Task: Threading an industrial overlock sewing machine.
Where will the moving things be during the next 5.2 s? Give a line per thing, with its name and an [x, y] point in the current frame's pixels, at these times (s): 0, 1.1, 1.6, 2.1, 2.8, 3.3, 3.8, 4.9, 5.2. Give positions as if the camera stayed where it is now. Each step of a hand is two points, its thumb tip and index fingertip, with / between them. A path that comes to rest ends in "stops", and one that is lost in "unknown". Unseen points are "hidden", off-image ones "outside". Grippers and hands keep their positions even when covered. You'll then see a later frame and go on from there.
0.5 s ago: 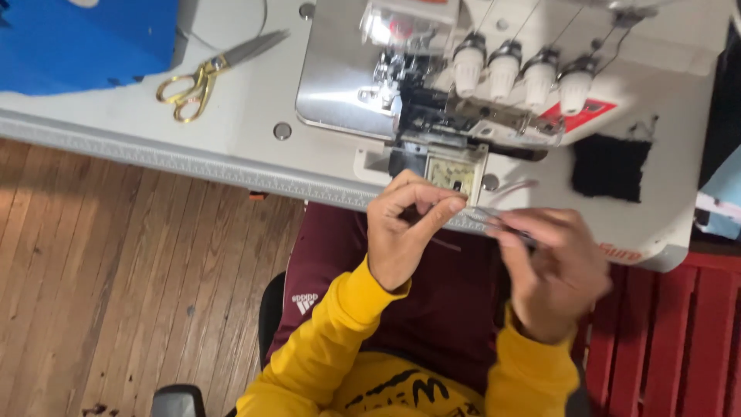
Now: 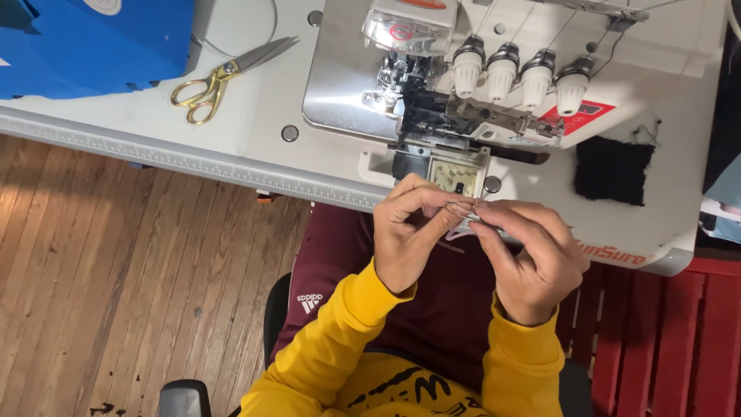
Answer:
metal tweezers with pink cord: [486, 224] [486, 222] [484, 221] [484, 222] [490, 206] [477, 185] [453, 145] [441, 132] [441, 131]
left hand: [462, 211]/[466, 199] [462, 213]/[465, 201] [461, 213]/[465, 203] [461, 217]/[465, 203] [462, 215]/[450, 181] [442, 189]/[429, 157] [449, 172]/[442, 133] [432, 157]/[425, 121] [433, 154]/[425, 121]
right hand: [471, 218]/[489, 205] [474, 215]/[491, 206] [473, 219]/[489, 206] [475, 217]/[490, 206] [478, 204]/[484, 200] [470, 178]/[465, 169] [448, 141]/[446, 139] [438, 126]/[444, 123] [436, 125]/[442, 124]

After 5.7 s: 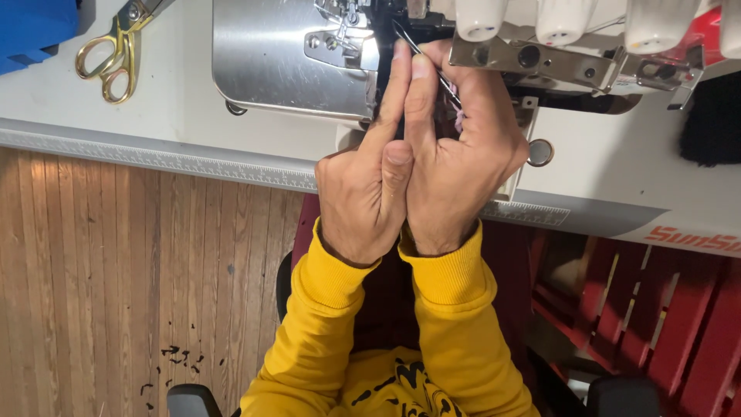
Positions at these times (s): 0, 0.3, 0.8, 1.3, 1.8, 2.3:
metal tweezers with pink cord: [432, 70] [438, 69] [448, 79] [437, 70] stops
left hand: [398, 142]/[396, 70] [407, 149]/[398, 71] [435, 163]/[417, 74] [421, 154]/[398, 69] [421, 151]/[400, 73] [412, 156]/[402, 79]
right hand: [422, 60]/[431, 58] [428, 63]/[435, 57] [443, 69]/[440, 71] [430, 64]/[435, 64] stops

